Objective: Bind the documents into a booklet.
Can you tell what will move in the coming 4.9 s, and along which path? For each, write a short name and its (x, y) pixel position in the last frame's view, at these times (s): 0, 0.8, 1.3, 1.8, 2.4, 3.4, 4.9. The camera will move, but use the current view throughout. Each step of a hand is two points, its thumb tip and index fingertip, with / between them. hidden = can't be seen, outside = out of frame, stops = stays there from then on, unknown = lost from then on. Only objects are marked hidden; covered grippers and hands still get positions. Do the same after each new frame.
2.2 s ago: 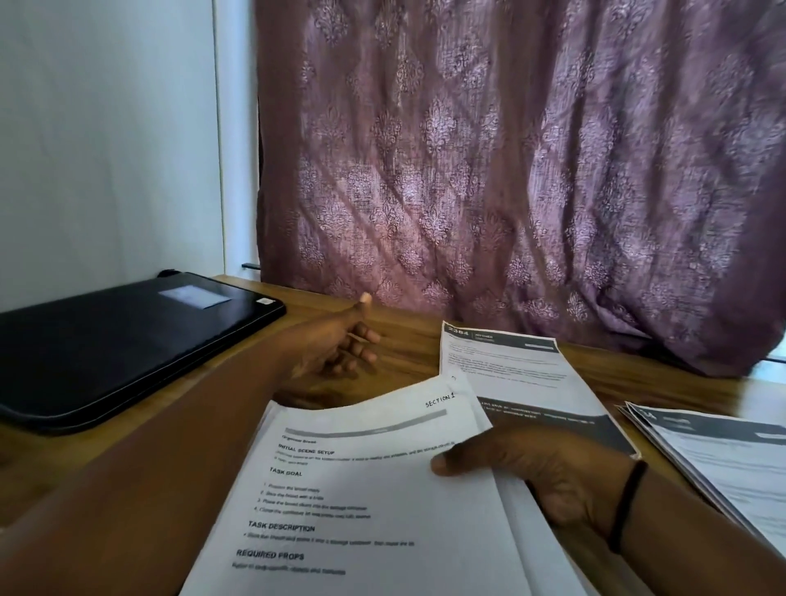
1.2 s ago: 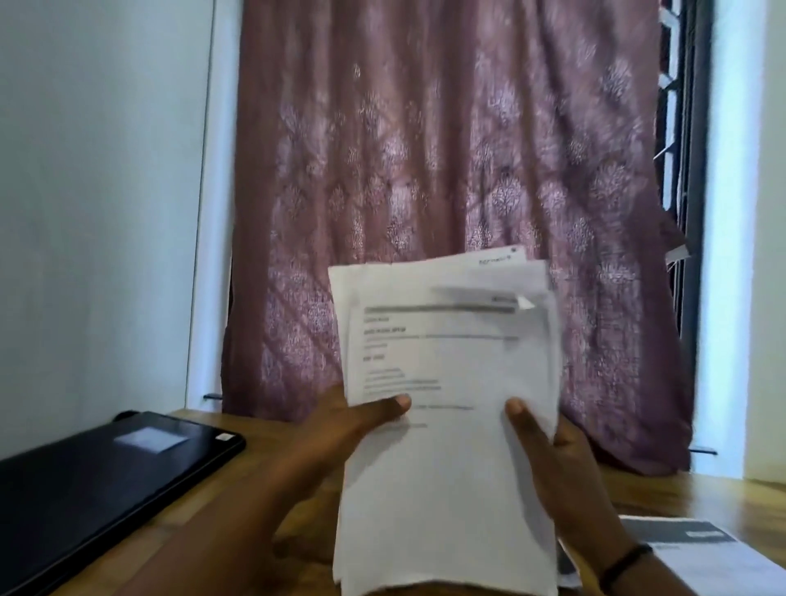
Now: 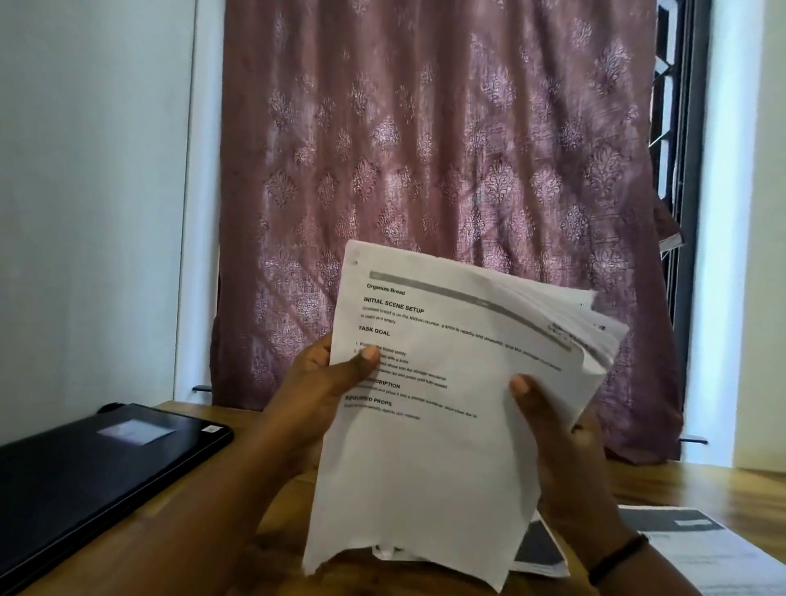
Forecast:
plain white paper stack: (442, 412) (422, 474) (394, 530) (401, 552) (407, 554) (415, 547) (419, 400)
left hand: (376, 354)/(384, 338) (364, 454)/(379, 440) (354, 475)/(360, 461) (371, 497)/(378, 474) (377, 497)/(385, 479) (375, 489)/(386, 477) (322, 404)/(333, 402)
right hand: (506, 384)/(505, 372) (461, 471)/(447, 442) (454, 461)/(447, 470) (493, 430)/(498, 482) (492, 420)/(489, 472) (500, 449)/(495, 462) (488, 453)/(488, 445)

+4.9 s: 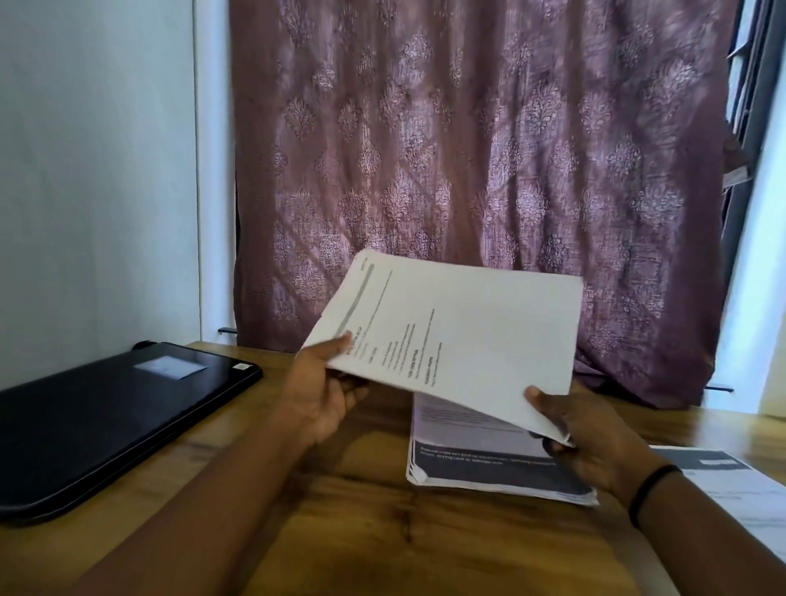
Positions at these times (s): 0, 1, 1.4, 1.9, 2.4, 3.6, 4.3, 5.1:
plain white paper stack: (454, 338) (484, 360) (475, 359) (477, 354) (480, 363) (486, 382) (660, 397) outside
left hand: (357, 339)/(368, 337) (396, 386)/(391, 378) (390, 372)/(397, 381) (391, 369)/(388, 372) (399, 388)/(395, 381) (412, 441)/(431, 419) (589, 476)/(609, 445) outside
right hand: (523, 390)/(522, 383) (566, 386)/(559, 376) (559, 376)/(549, 367) (551, 385)/(538, 361) (529, 395)/(539, 374) (557, 401)/(560, 392) outside outside

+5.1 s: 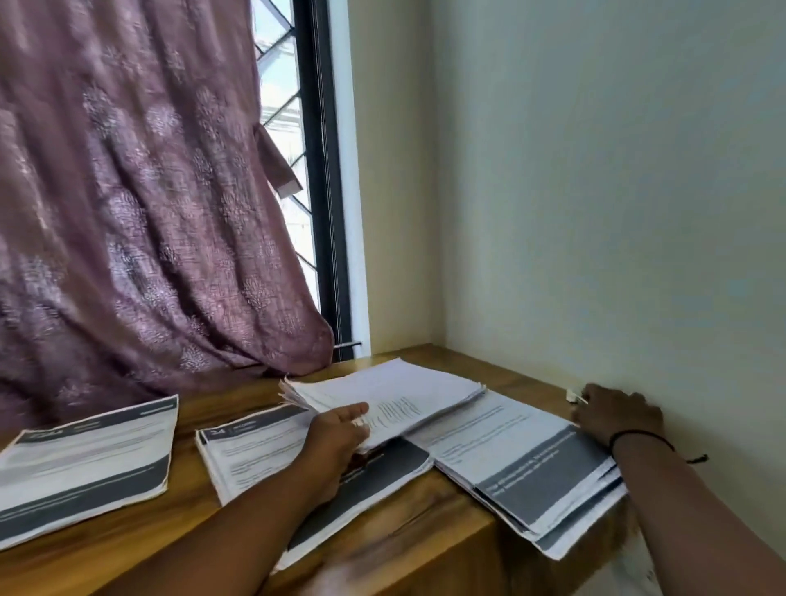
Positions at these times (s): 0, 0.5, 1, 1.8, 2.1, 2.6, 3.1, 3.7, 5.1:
plain white paper stack: (387, 396) (264, 348) hidden hidden hidden hidden hidden hidden outside
small white and metal stapler: (575, 397) (399, 332) outside outside outside outside outside outside (41, 450)
left hand: (365, 432)/(368, 408) (304, 387)/(302, 357) outside outside outside outside outside outside outside
right hand: (577, 404)/(586, 399) (398, 342)/(406, 335) outside outside outside outside outside outside (30, 452)/(40, 461)

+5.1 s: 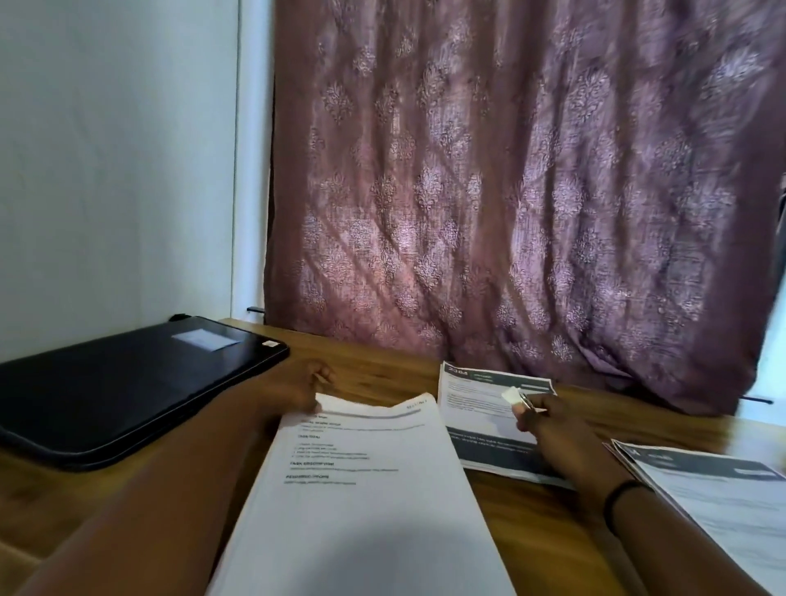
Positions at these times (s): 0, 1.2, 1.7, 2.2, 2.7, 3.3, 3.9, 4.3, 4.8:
plain white paper stack: (362, 498) (406, 491) stops
dark-banded paper stack numbered 2384: (491, 418) (522, 424) (483, 330) (491, 357) (482, 373) (545, 354) (554, 366) (538, 363) (552, 322)
small white and metal stapler: (521, 401) (586, 426) (627, 372) (625, 379) (633, 372) (669, 368) (653, 387) (611, 402) (698, 358)
left hand: (318, 410)/(334, 384) (478, 399)/(466, 391) (442, 332)/(444, 321) (401, 335)/(414, 328) (402, 355)/(403, 357) (469, 358)/(469, 343) (490, 375)/(491, 363) (485, 409)/(484, 384) (462, 355)/(440, 287)
right hand: (516, 399)/(516, 409) (580, 444)/(586, 450) (573, 359)/(580, 378) (566, 404)/(572, 383) (579, 388)/(586, 365) (634, 372)/(648, 364) (623, 393)/(634, 383) (597, 416)/(608, 402) (665, 351)/(666, 354)

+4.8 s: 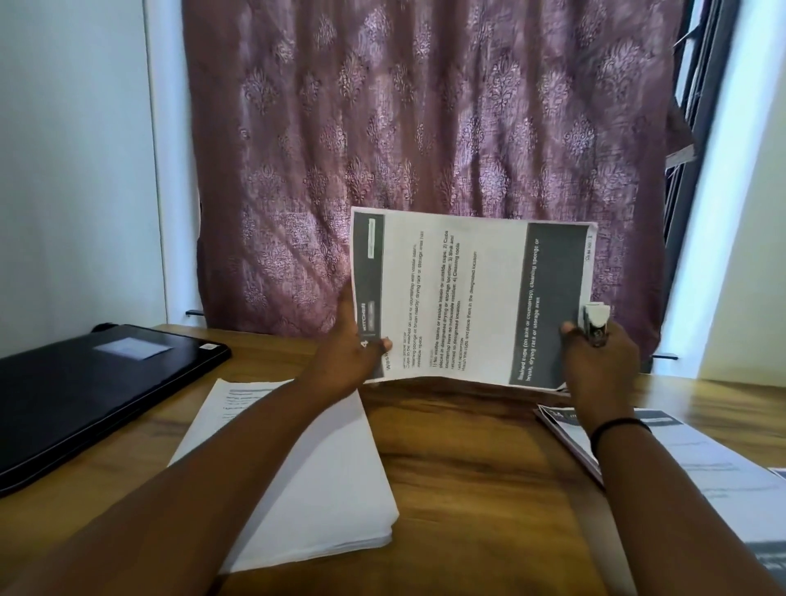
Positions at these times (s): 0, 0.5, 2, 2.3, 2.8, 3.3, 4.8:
dark-banded paper stack numbered 2384: (469, 301) (457, 384) (381, 313) (387, 314) (386, 315) (391, 318) (461, 437)
small white and metal stapler: (596, 323) (589, 357) (429, 375) (430, 374) (425, 378) (428, 384) (529, 385)
left hand: (392, 340)/(366, 275) (377, 401)/(393, 394) (414, 341)/(412, 286) (413, 341)/(413, 289) (414, 353)/(420, 291) (413, 360)/(422, 303) (378, 355)/(357, 315)
right hand: (569, 319)/(571, 322) (560, 364)/(563, 372) (418, 357)/(403, 353) (425, 353)/(406, 351) (418, 362)/(402, 356) (415, 364)/(408, 366) (510, 419)/(521, 410)

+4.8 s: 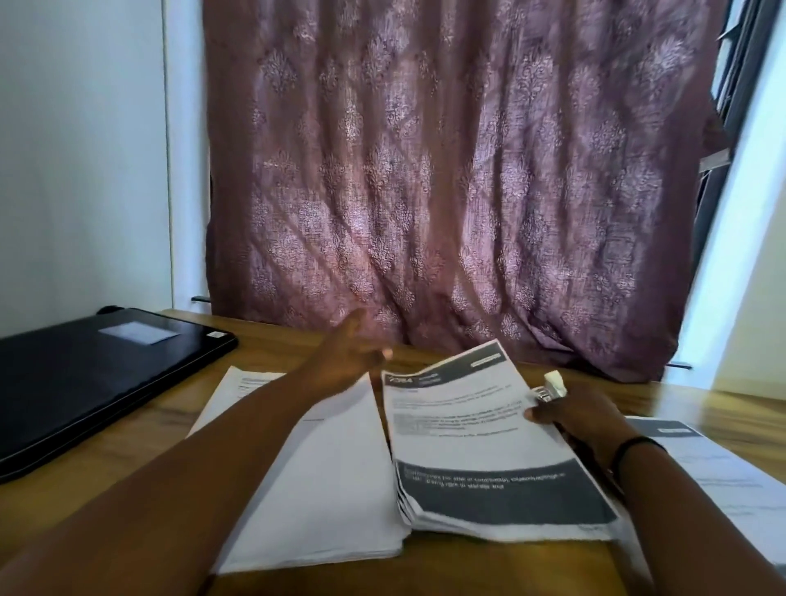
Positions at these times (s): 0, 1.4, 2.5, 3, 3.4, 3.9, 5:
dark-banded paper stack numbered 34: (718, 492) outside hidden hidden hidden (365, 371) (396, 300)
small white and metal stapler: (549, 390) outside outside outside (602, 295) (527, 339) (421, 394)
left hand: (395, 351)/(373, 309) (673, 438)/(657, 442) (712, 386)/(709, 375) (586, 318)/(574, 252) (453, 422)/(493, 376) (419, 409)/(442, 382) (408, 377)/(430, 312)
right hand: (528, 424)/(539, 415) outside outside outside (565, 322)/(589, 320) (495, 335)/(511, 335) (412, 387)/(393, 354)

